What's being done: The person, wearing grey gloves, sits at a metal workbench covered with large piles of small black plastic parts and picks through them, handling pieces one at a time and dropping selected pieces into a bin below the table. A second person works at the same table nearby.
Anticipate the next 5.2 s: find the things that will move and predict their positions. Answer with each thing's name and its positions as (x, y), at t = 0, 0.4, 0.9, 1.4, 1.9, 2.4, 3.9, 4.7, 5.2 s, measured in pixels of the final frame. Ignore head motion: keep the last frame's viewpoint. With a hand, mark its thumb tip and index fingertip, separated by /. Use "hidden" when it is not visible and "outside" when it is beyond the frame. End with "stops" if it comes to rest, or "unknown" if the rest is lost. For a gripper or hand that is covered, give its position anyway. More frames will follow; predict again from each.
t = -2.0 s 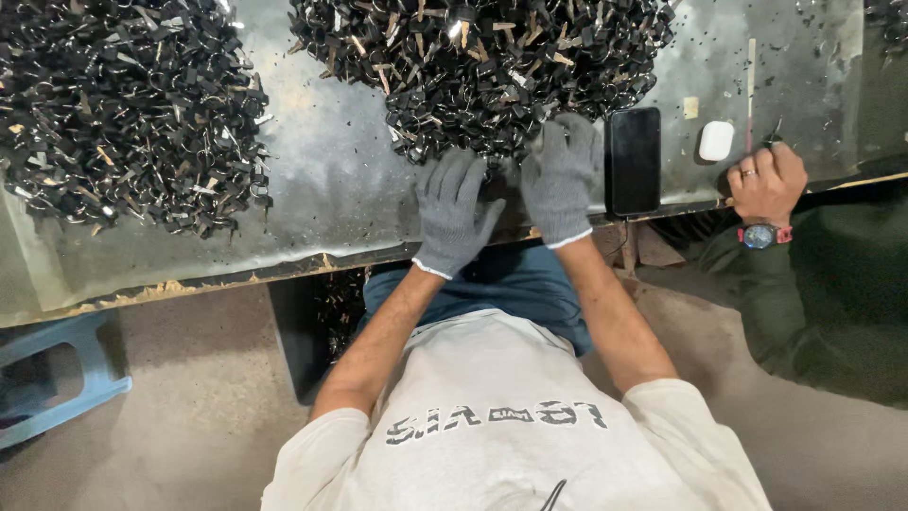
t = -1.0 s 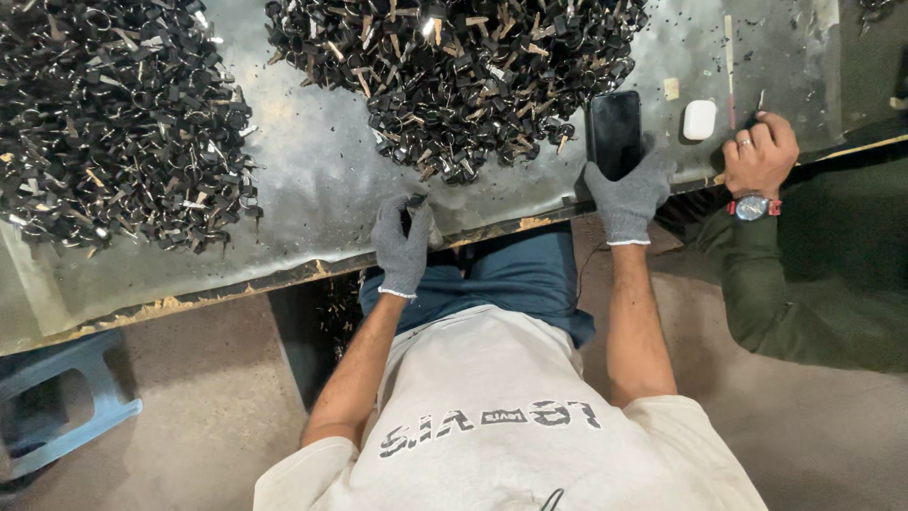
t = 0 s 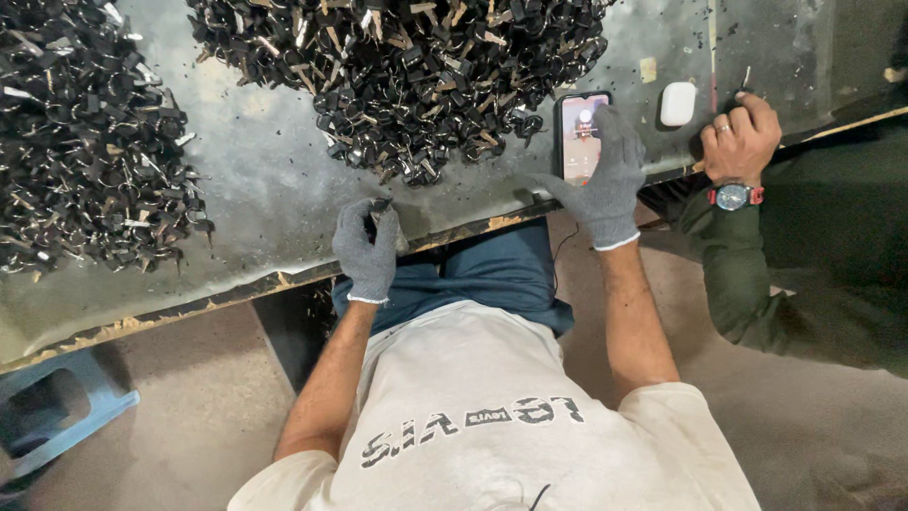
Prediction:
black smartphone: (585, 141) (607, 163) (633, 113) (655, 81) stops
small metal hand tool: (376, 212) (411, 242) (432, 194) (525, 112) (508, 59) (496, 67) hidden hidden (465, 119)
left hand: (392, 213)/(377, 204) (424, 240)/(412, 233) (445, 195)/(434, 186) (480, 81)/(474, 57) (472, 71)/(474, 41) (464, 79)/(466, 64) (473, 120)/(476, 105) (452, 146)/(455, 117) (456, 159)/(461, 130)
right hand: (536, 176)/(595, 114) (580, 192)/(646, 141) (619, 140)/(693, 101) (515, 127)/(529, 108) (499, 74)/(512, 56) (498, 84)/(502, 64) (497, 119)/(497, 107) (487, 146)/(481, 127) (472, 163)/(471, 138)

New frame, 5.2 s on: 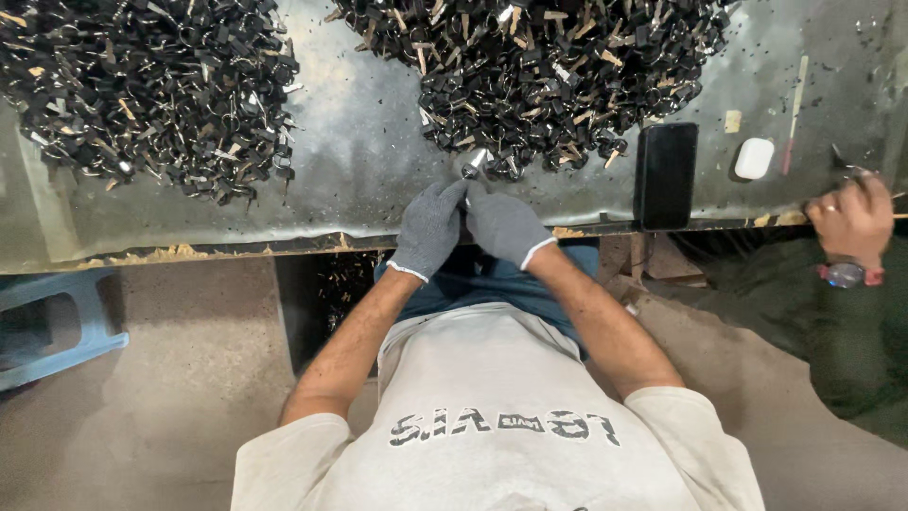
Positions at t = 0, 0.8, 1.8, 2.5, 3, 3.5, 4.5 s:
small metal hand tool: (472, 169) (482, 208) (487, 223) (481, 226) (479, 219) (476, 212) (485, 217)
left hand: (454, 205)/(464, 179) (464, 227)/(460, 224) (472, 220)/(465, 211) (461, 222)/(456, 210) (464, 228)/(467, 217) (463, 224)/(462, 207) (458, 230)/(458, 202)
right hand: (469, 211)/(475, 187) (475, 229)/(480, 211) (487, 240)/(497, 223) (479, 240)/(491, 226) (476, 234)/(477, 221) (486, 245)/(487, 228) (484, 236)/(491, 216)

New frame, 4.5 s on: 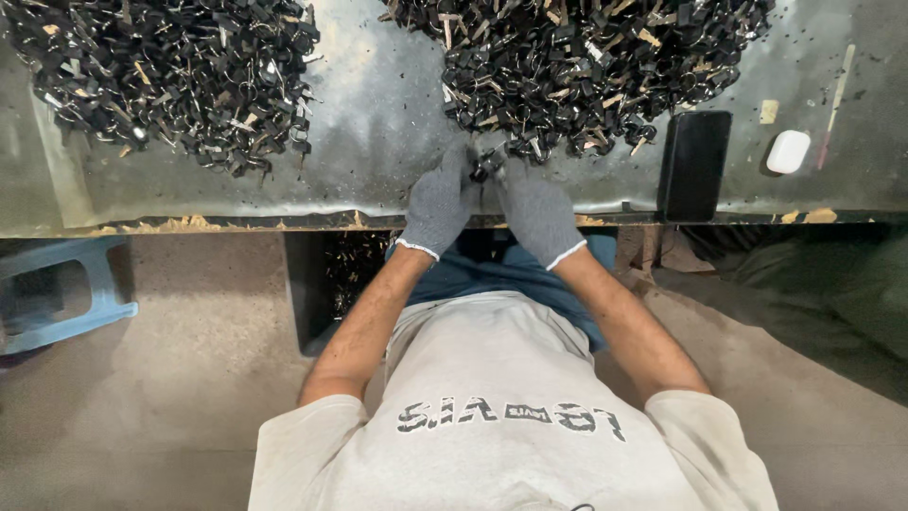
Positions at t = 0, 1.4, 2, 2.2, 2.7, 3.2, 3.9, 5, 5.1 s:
small metal hand tool: (498, 172) (500, 179) (470, 216) (502, 171) (501, 173) (497, 170) (490, 165) stops
left hand: (470, 182)/(472, 151) (481, 189)/(474, 185) (481, 162)/(517, 140) (482, 168)/(490, 127) (473, 167)/(481, 148) (473, 178)/(479, 158) (465, 172)/(464, 129) (477, 174)/(468, 176) (475, 174)/(464, 173)
right hand: (497, 192)/(505, 171) (495, 188)/(505, 166) (474, 223)/(480, 213) (506, 192)/(516, 173) (500, 193)/(512, 171) (495, 181)/(499, 168) (490, 180)/(498, 154) (497, 179)/(505, 161) (492, 181)/(506, 160)

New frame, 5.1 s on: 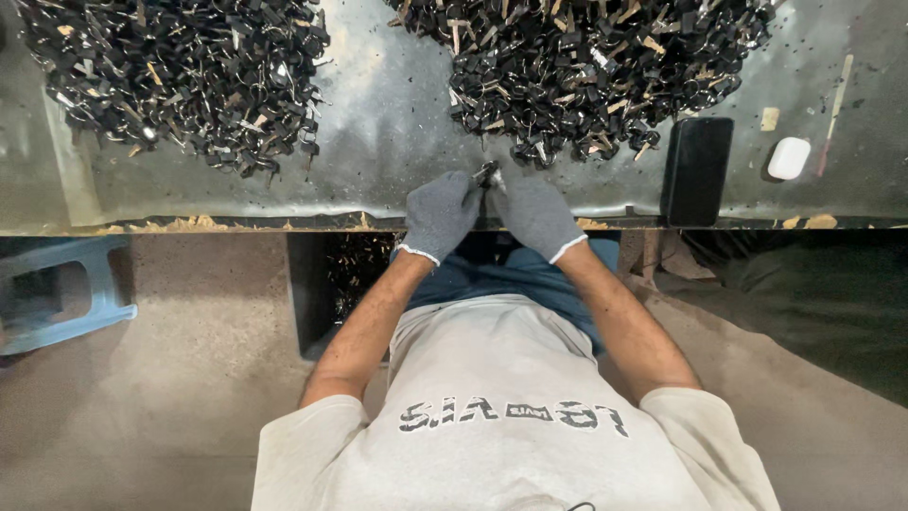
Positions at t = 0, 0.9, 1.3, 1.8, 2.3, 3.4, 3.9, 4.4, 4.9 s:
small metal hand tool: (495, 176) (502, 189) (500, 183) (497, 175) (491, 177) (487, 194) (495, 206) (492, 180) (479, 208)
black plastic part with metal blade: (485, 173) (331, 106) stops
left hand: (478, 188)/(468, 187) (475, 173)/(467, 140) (475, 181)/(477, 167) (479, 184)/(480, 169) (480, 181)/(485, 168) (479, 194)/(473, 190) (480, 189)/(469, 190) (478, 199)/(463, 200) (479, 176)/(502, 148)
right hand: (496, 194)/(510, 174) (501, 200)/(510, 168) (495, 184)/(500, 162) (497, 186)/(513, 159) (492, 183)/(504, 166) (501, 202)/(501, 170) (496, 210)/(502, 158) (492, 192)/(502, 165) (478, 220)/(486, 205)

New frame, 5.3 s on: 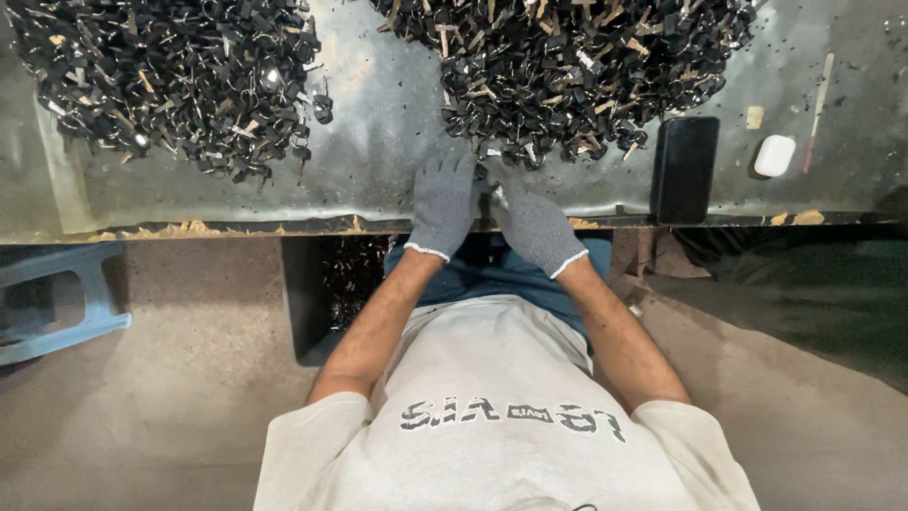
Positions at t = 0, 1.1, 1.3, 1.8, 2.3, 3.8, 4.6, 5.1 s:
small metal hand tool: (498, 194) (487, 179) (492, 175) (506, 166) hidden (483, 195) (496, 185) (491, 193)
black plastic part with metal blade: hidden hidden hidden hidden (486, 173) (482, 173) (328, 99) (328, 99)
left hand: (477, 183)/(474, 151) (472, 174)/(476, 163) (473, 184)/(476, 174) (470, 183)/(473, 165) (473, 180)/(477, 171) (474, 197)/(468, 195) (454, 153)/(464, 139) (448, 178)/(452, 164)
right hand: (494, 207)/(502, 160) (482, 196)/(492, 165) (492, 196)/(496, 178) (500, 188)/(512, 173) (491, 186)/(496, 163) (481, 204)/(491, 175) (488, 199)/(504, 163) (487, 204)/(497, 178)

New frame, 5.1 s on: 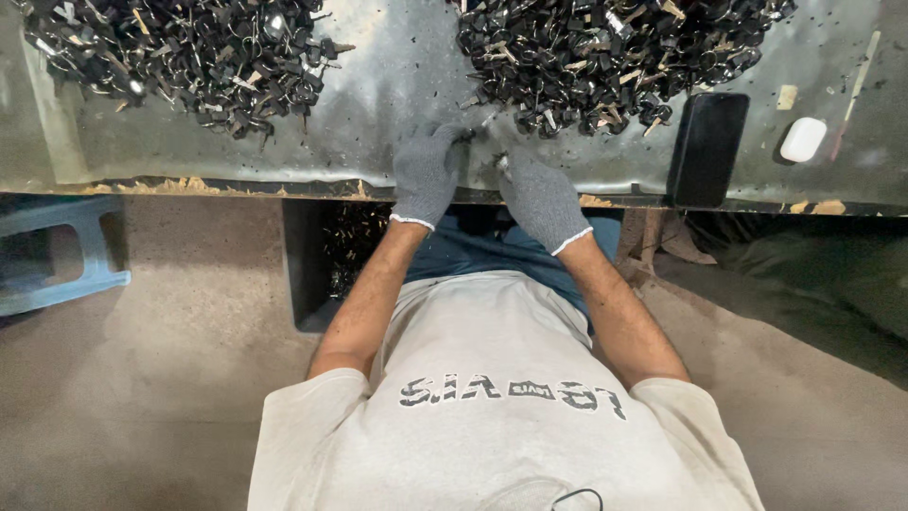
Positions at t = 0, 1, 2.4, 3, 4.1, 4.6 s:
small metal hand tool: (502, 163) (509, 163) (504, 145) (514, 143) (511, 156) (533, 158)
left hand: (459, 144)/(463, 129) (492, 157)/(484, 143) (489, 152)/(494, 132) (483, 154)/(479, 117) (500, 193)/(489, 181) (495, 144)/(500, 128)
right hand: (497, 175)/(509, 147) (504, 172)/(519, 138) (506, 160)/(517, 146) (492, 153)/(508, 141) (504, 170)/(515, 129) (521, 169)/(538, 155)

